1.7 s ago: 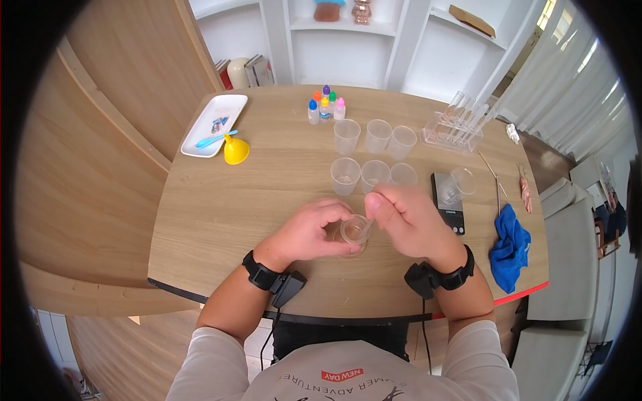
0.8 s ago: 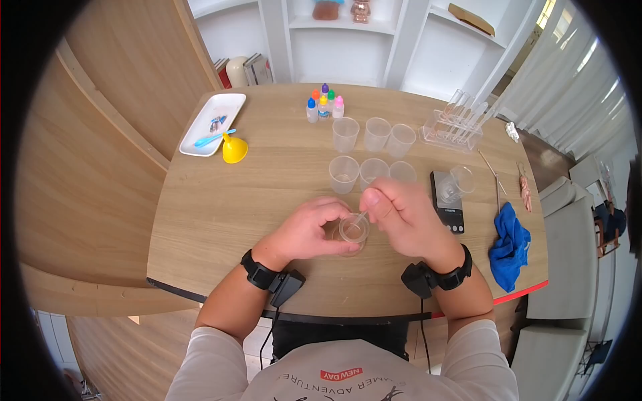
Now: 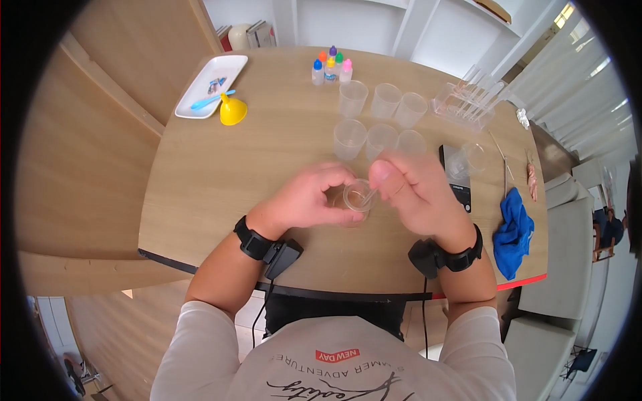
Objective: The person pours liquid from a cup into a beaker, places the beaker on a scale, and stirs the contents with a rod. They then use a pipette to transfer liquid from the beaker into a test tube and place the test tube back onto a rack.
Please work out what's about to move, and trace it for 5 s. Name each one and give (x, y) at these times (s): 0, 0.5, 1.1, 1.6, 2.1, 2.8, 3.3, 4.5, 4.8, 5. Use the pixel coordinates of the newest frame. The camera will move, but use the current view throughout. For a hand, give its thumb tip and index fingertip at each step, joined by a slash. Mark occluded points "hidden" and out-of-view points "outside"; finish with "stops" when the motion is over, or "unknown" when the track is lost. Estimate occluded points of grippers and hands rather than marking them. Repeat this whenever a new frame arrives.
left hand: (358, 217)/(356, 191) (359, 218)/(354, 192) (359, 218)/(354, 191) (356, 217)/(366, 182) (359, 217)/(355, 192) (358, 218)/(364, 189) (359, 220)/(369, 184) (360, 219)/(358, 191) stops
right hand: (374, 170)/(380, 184) (372, 167)/(375, 180) (372, 164)/(375, 180) (373, 168)/(376, 179) (364, 181)/(368, 186) (366, 184)/(371, 183) (368, 174)/(370, 175) (368, 177)/(372, 179) (363, 182)/(366, 185) (372, 168)/(375, 171)

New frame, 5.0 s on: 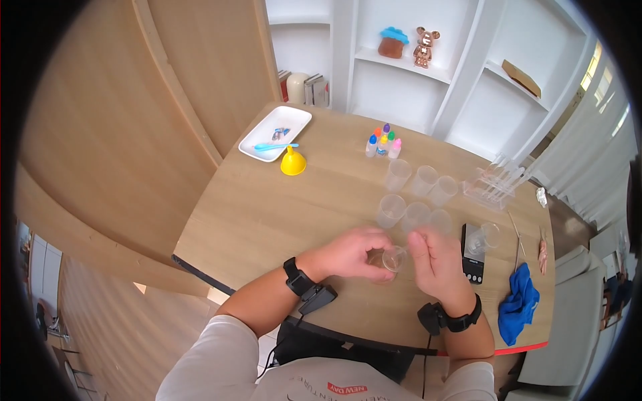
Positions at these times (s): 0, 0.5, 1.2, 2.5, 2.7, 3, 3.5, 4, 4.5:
right hand: (409, 238)/(411, 241) (403, 249)/(404, 251) (408, 245)/(408, 248) (399, 245)/(401, 251) (410, 239)/(412, 243) (406, 243)/(408, 247) (402, 242)/(404, 245) (407, 244)/(409, 248) (403, 242)/(403, 244)

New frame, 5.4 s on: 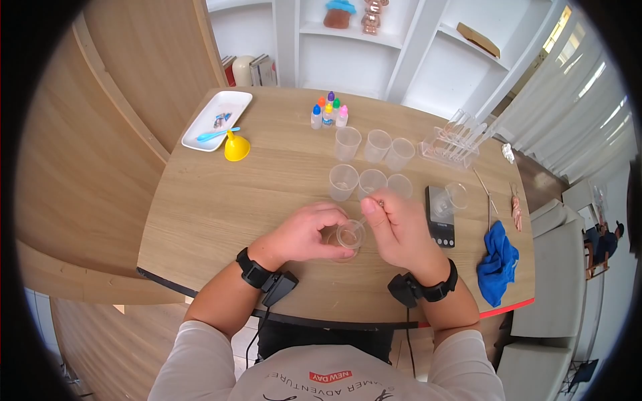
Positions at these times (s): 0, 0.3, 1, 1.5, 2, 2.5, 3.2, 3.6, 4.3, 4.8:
clear glass stirring rod: (360, 225) (360, 228) (359, 228) (351, 229) (360, 229) (350, 232) (350, 232) (360, 231) (359, 229) (351, 229)
right hand: (363, 206)/(364, 209) (360, 211)/(362, 214) (362, 210)/(364, 213) (353, 219)/(354, 221) (360, 215)/(363, 216) (352, 223)/(354, 222) (351, 226)/(356, 227) (359, 216)/(362, 220) (359, 216)/(362, 218) (354, 218)/(356, 222)

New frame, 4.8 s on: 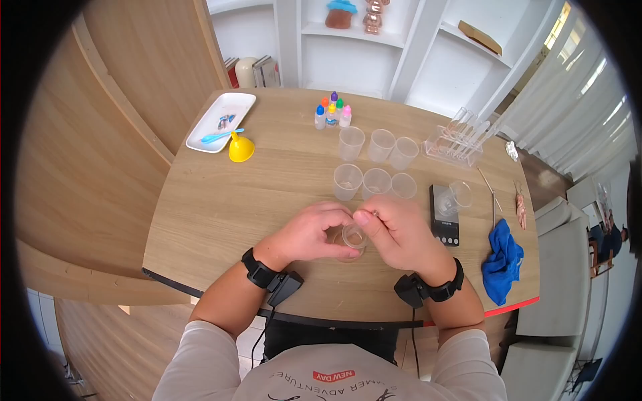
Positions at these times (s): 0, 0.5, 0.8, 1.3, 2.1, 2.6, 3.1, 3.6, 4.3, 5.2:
right hand: (358, 217)/(360, 221) (366, 211)/(369, 214) (364, 215)/(367, 220) (361, 211)/(363, 215) (364, 216)/(366, 220) (361, 210)/(365, 213) (360, 224)/(364, 228) (366, 208)/(369, 211) (366, 210)/(367, 211) (365, 219)/(366, 224)

